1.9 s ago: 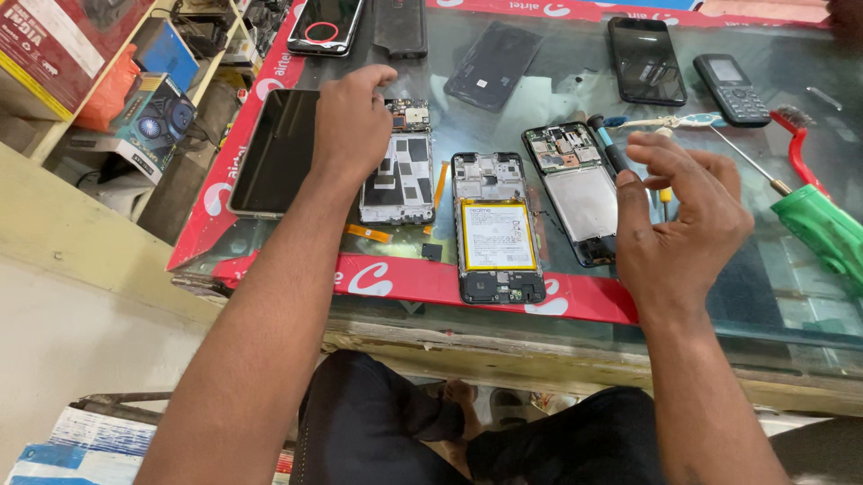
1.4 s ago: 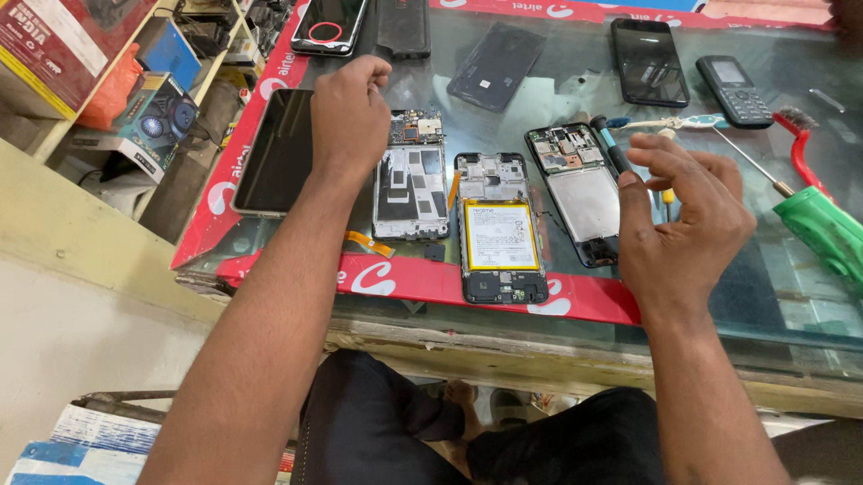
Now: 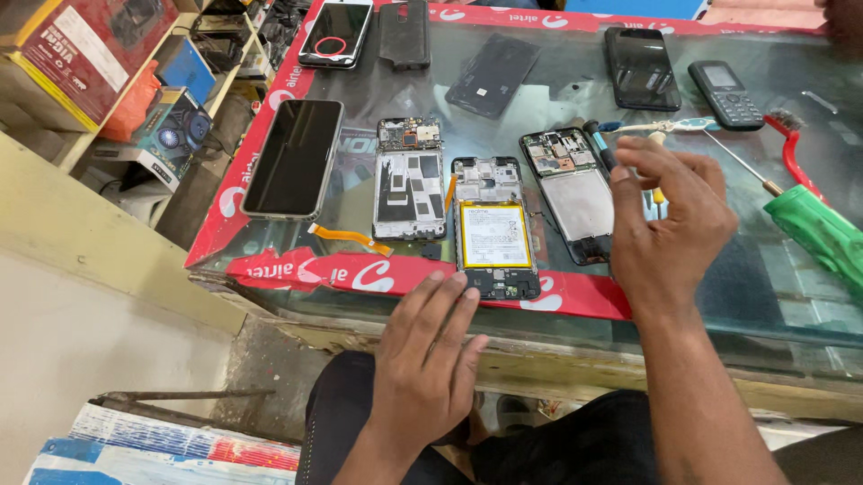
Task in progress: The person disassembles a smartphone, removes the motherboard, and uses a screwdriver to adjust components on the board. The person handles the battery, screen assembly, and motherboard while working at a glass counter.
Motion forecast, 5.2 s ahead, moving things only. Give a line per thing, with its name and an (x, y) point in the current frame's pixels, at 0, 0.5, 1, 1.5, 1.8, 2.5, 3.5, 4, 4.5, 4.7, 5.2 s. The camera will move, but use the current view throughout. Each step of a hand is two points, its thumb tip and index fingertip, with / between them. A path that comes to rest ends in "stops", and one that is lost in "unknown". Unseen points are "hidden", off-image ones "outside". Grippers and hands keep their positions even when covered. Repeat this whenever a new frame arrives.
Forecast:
opened phone with yellow-edged battery: (494, 228) (494, 228) (494, 228) (494, 228) (494, 228) (494, 228) (511, 305) (521, 272) (479, 213) (478, 215) (494, 223)
black phone frame with silver plate: (573, 195) (573, 195) (581, 208) (583, 213) (589, 222) stops
left hand: (475, 337)/(469, 293) (497, 312)/(489, 275) (502, 312)/(491, 277) (504, 312)/(492, 276) (505, 311)/(493, 275) (495, 304)/(487, 272) (470, 403)/(444, 347) (516, 298)/(503, 242) (476, 235)/(462, 194) (479, 237)/(463, 196) (462, 227)/(471, 198)
right hand: (633, 171)/(628, 153) (719, 183)/(719, 171) (581, 289)/(583, 266) (569, 310)/(585, 276) (567, 310)/(586, 278) (567, 310)/(588, 276) (542, 370)/(537, 325) (552, 348)/(554, 309) (485, 282)/(506, 249) (480, 303)/(510, 251) (520, 286)/(522, 248)

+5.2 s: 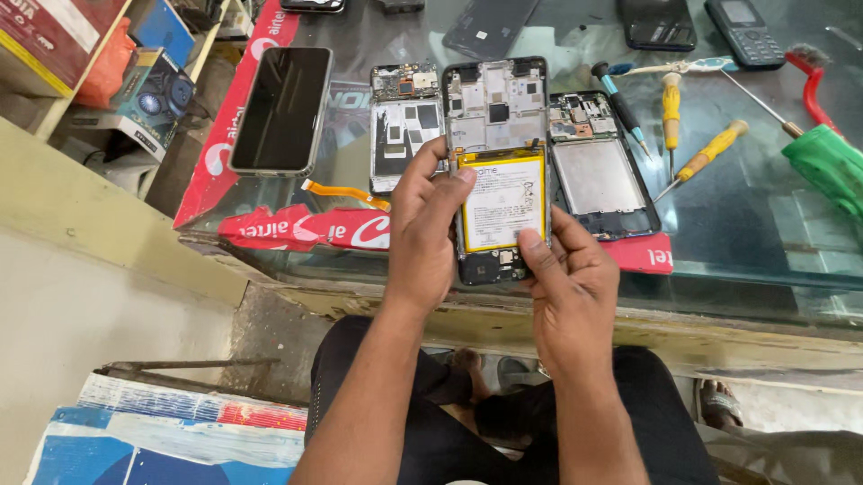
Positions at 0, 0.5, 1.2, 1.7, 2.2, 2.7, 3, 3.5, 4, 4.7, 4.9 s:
opened phone with yellow-edged battery: (500, 171) (503, 174) (501, 179) (504, 179) (505, 179) (506, 180) (504, 182) (515, 193) (543, 255) (535, 400) (523, 404)
left hand: (469, 173)/(477, 144) (473, 170)/(482, 150) (468, 176)/(475, 159) (477, 193)/(478, 156) (478, 195)/(480, 156) (479, 194)/(481, 158) (478, 192)/(481, 159) (487, 199)/(494, 181) (470, 171)/(499, 161) (528, 365)/(519, 327) unknown
right hand: (528, 234)/(530, 197) (531, 236)/(531, 200) (529, 242)/(529, 208) (531, 243)/(533, 206) (529, 242)/(532, 209) (530, 243)/(533, 210) (531, 243)/(533, 210) (523, 242)/(528, 211) (554, 299)/(557, 262) (553, 430)/(552, 396) (540, 426)/(538, 399)

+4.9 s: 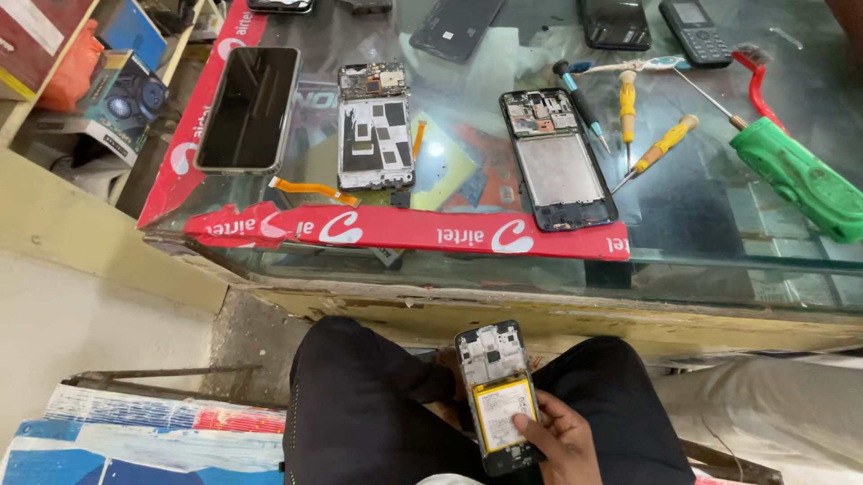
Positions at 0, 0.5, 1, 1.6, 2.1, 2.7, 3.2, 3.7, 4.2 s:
opened phone with yellow-edged battery: (500, 397) (495, 328) (487, 383) stops
right hand: (517, 419)/(515, 393) (508, 393)/(503, 377) (500, 395)/(495, 381) stops

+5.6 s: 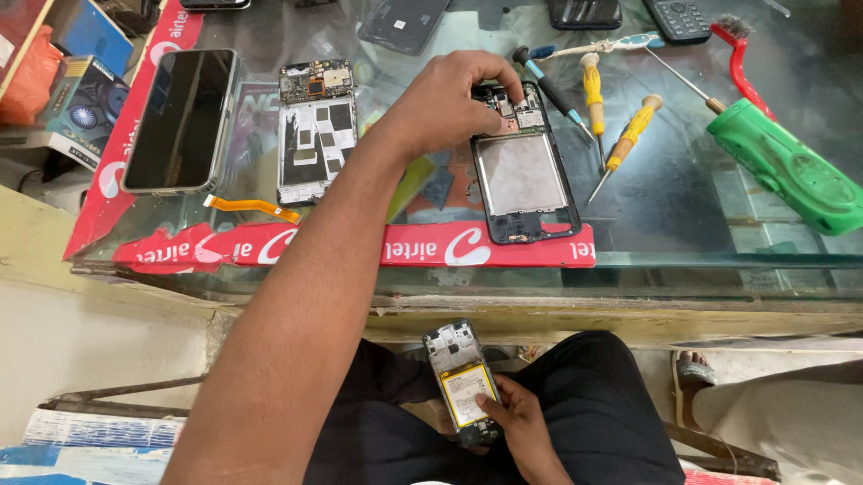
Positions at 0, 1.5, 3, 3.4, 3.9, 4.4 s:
black motherboard with metal shields: (316, 81) (317, 64) (305, 183) (443, 156) (423, 141) (424, 140)
left hand: (503, 132)/(508, 103) (315, 90)/(305, 46) (297, 194)/(323, 171) (398, 168)/(419, 128) (418, 161)/(392, 87) (398, 171)/(398, 100)
right hand: (477, 394)/(473, 380) (458, 380)/(457, 358) (460, 378)/(460, 357) (456, 374)/(452, 350) (458, 380)/(456, 356) (464, 382)/(462, 362)

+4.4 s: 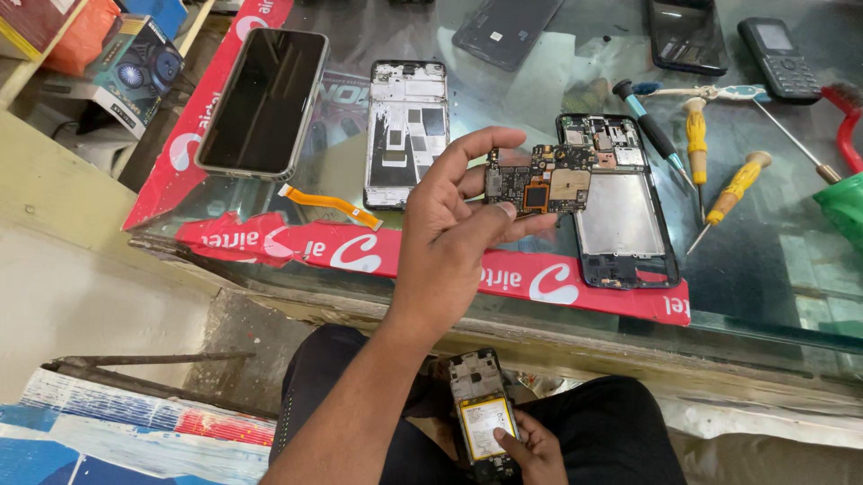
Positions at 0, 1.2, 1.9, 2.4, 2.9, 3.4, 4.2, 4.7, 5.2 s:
black motherboard with metal shields: (538, 181) (540, 186) (541, 190) (532, 210) (516, 215) (512, 206) stops
left hand: (502, 209)/(517, 133) (498, 217)/(519, 140) (518, 206)/(525, 148) (539, 202)/(528, 157) (526, 195)/(524, 180) (518, 179)/(517, 174) (521, 188)/(533, 176) (524, 181)/(531, 174) (517, 196)/(531, 170)

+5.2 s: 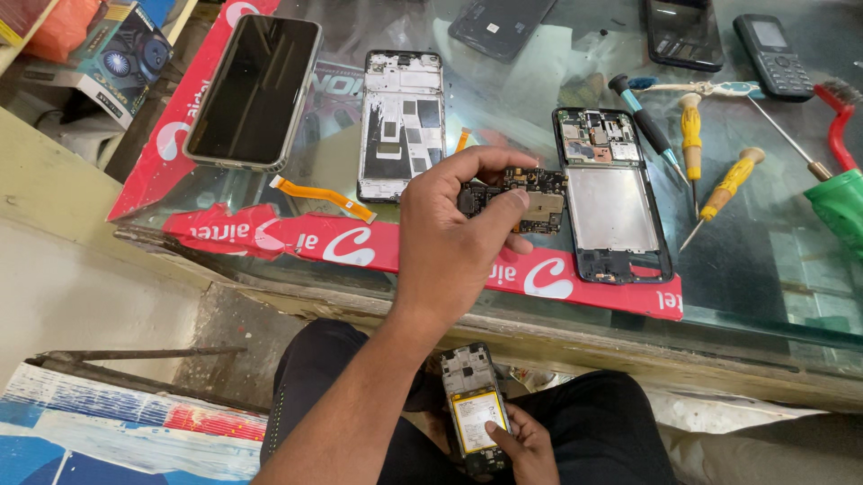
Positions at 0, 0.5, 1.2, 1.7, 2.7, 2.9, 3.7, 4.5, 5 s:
black motherboard with metal shields: (514, 199) (530, 189) (536, 186) (535, 182) (534, 173) (534, 174) (534, 176) (533, 179) (538, 168)
left hand: (519, 193)/(532, 167) (536, 198)/(510, 138) (536, 193)/(503, 151) (535, 199)/(503, 151) (526, 187)/(513, 149) (523, 188)/(511, 148) (523, 189)/(517, 145) (527, 191)/(519, 166) (530, 180)/(518, 154)
right hand: (482, 416)/(481, 396) (482, 416)/(479, 397) (489, 425)/(483, 409) (487, 424)/(483, 406) (473, 395)/(475, 375) (473, 396)/(474, 375) (474, 398)/(475, 376) (480, 406)/(478, 386) (487, 415)/(483, 401)

